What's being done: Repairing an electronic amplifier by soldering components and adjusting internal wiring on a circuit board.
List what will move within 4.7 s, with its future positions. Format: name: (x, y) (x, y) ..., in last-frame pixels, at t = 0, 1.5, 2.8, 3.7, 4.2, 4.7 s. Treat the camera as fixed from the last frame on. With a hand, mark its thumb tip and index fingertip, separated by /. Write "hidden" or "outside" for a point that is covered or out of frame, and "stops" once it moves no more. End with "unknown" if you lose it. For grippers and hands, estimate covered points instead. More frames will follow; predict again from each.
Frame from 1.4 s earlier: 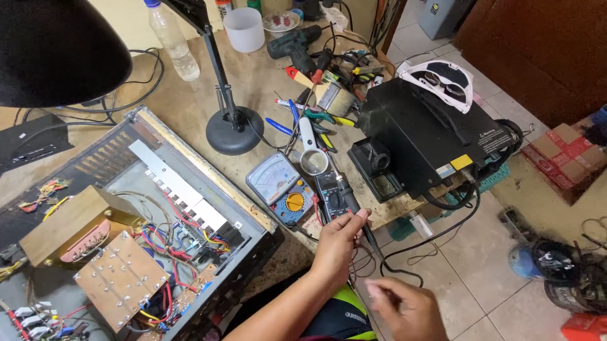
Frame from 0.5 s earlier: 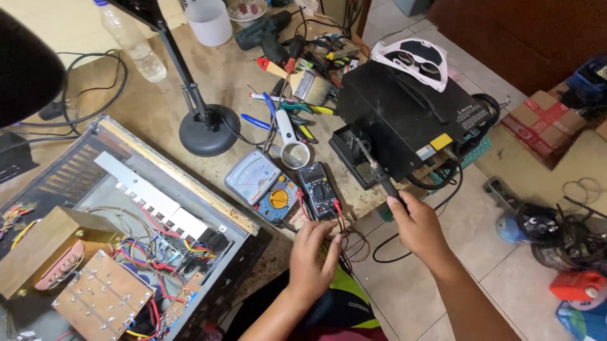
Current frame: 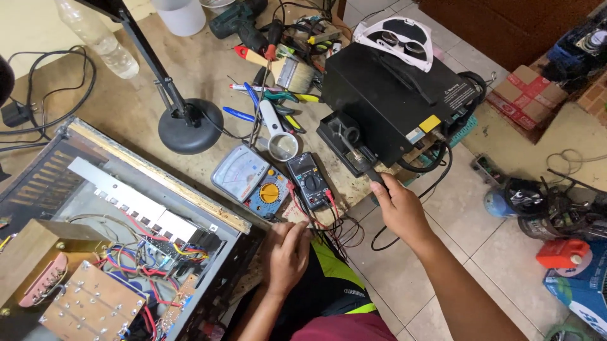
soldering iron: (368, 169) (369, 158) (378, 167) (309, 218) (249, 265) hidden
teal-handled needle-nose pliers: (277, 95) (277, 95) (267, 67) outside outside outside
left hand: (308, 229)/(306, 221) (327, 271)/(332, 268) (278, 73)/(260, 44) outside outside outside
right hand: (374, 185)/(372, 184) (365, 178)/(364, 166) (383, 193)/(386, 169) (326, 256)/(315, 257) (281, 302)/(259, 290) unknown

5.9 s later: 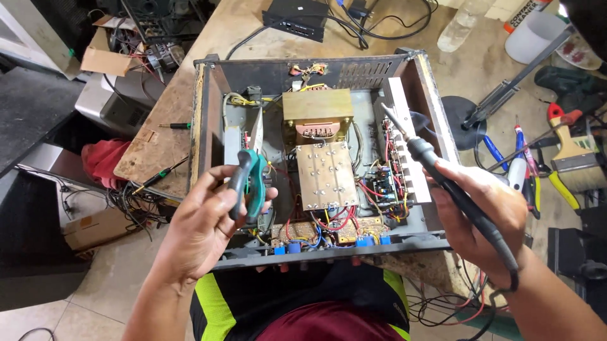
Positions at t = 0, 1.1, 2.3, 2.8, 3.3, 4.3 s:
soldering iron: (429, 159) (424, 153) (420, 151) (421, 151) (420, 151) (358, 76)
teal-handled needle-nose pliers: (252, 163) (283, 165) (290, 161) (292, 159) (295, 159) (294, 151)
left hand: (234, 194)/(243, 181) (245, 166)/(269, 175) (272, 159)/(289, 187) (275, 159)/(292, 185) (285, 166)/(286, 187) (287, 157)/(284, 180)
right hand: (438, 193)/(443, 169) (437, 181)/(437, 159) (432, 177)/(431, 157) (433, 177)/(433, 156) (433, 175)/(433, 154) (351, 122)/(351, 108)

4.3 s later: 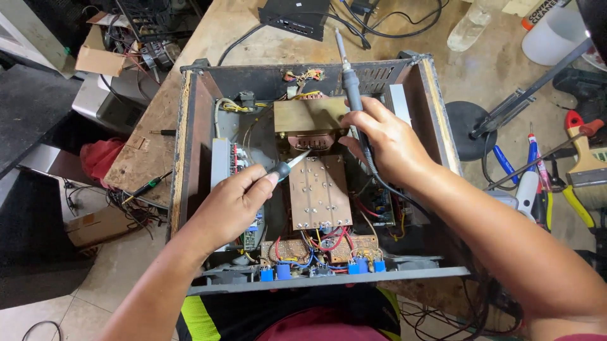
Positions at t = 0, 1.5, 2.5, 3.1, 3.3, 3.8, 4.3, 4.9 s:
soldering iron: (352, 88) (354, 90) (344, 110) (342, 116) (363, 96) (337, 117) (334, 121) (337, 123)
teal-handled needle-nose pliers: (281, 170) (278, 166) (293, 180) (290, 187) (272, 187) (283, 185) (276, 187) (281, 191)
left hand: (273, 178)/(270, 201) (259, 173)/(278, 160) (268, 199)/(290, 192) (270, 211)/(290, 197) (253, 213)/(268, 207) (255, 208)/(266, 210) (247, 210)/(261, 216) (254, 217)/(264, 226)
right hand: (344, 137)/(344, 123) (343, 164)/(344, 121) (350, 210)/(344, 156) (350, 215)/(344, 156) (356, 195)/(355, 142) (355, 203)/(342, 155) (355, 205)/(343, 160) (354, 212)/(342, 159)

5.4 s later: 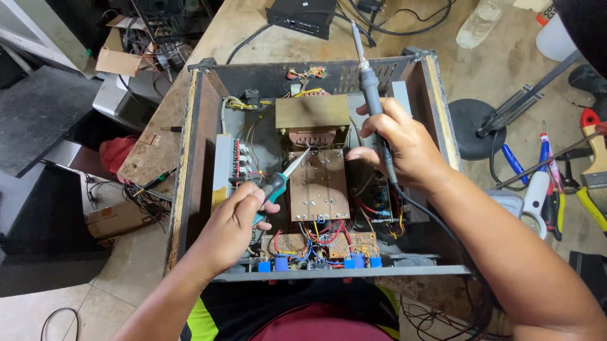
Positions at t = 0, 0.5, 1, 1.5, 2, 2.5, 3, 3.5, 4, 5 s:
soldering iron: (370, 87) (371, 89) (370, 88) (367, 89) (350, 84) (346, 89) (347, 90) (381, 73) (354, 139) (343, 152)
teal-handled needle-nose pliers: (278, 182) (283, 180) (284, 175) (284, 173) (279, 166) (278, 164) (279, 164) (277, 162) (273, 157) (271, 149)
left hand: (260, 193)/(266, 210) (264, 186)/(272, 204) (265, 182)/(274, 201) (267, 180)/(273, 191) (269, 167)/(276, 165) (268, 166)/(276, 162) (267, 164)/(274, 161) (263, 161)/(271, 160) (267, 157)/(276, 155) (265, 148)/(269, 149)
right hand: (351, 152)/(363, 134) (356, 147)/(366, 133) (354, 145)/(365, 133) (353, 141)/(363, 133) (344, 159)/(350, 122) (343, 169)/(345, 125) (344, 168)/(345, 126) (365, 128)/(369, 103) (364, 161)/(361, 136) (350, 163)/(350, 151)

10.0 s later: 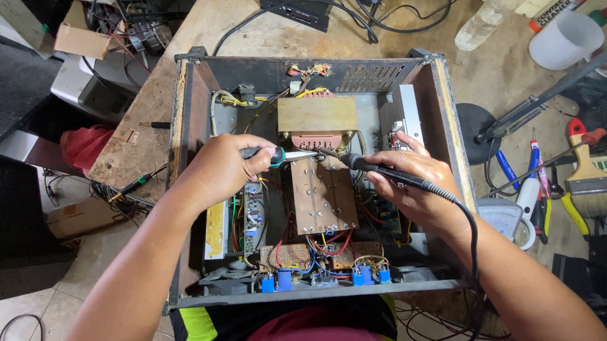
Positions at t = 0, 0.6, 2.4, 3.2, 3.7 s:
soldering iron: (360, 163) (361, 163) outside outside outside
teal-handled needle-nose pliers: (277, 155) (277, 155) (255, 149) (270, 156) (265, 156)
left hand: (272, 155)/(271, 149) (273, 155)/(272, 149) (253, 138)/(252, 140) (264, 155)/(268, 148) (256, 153)/(261, 150)
right hand: (370, 175)/(369, 161) (370, 175)/(369, 161) outside unknown

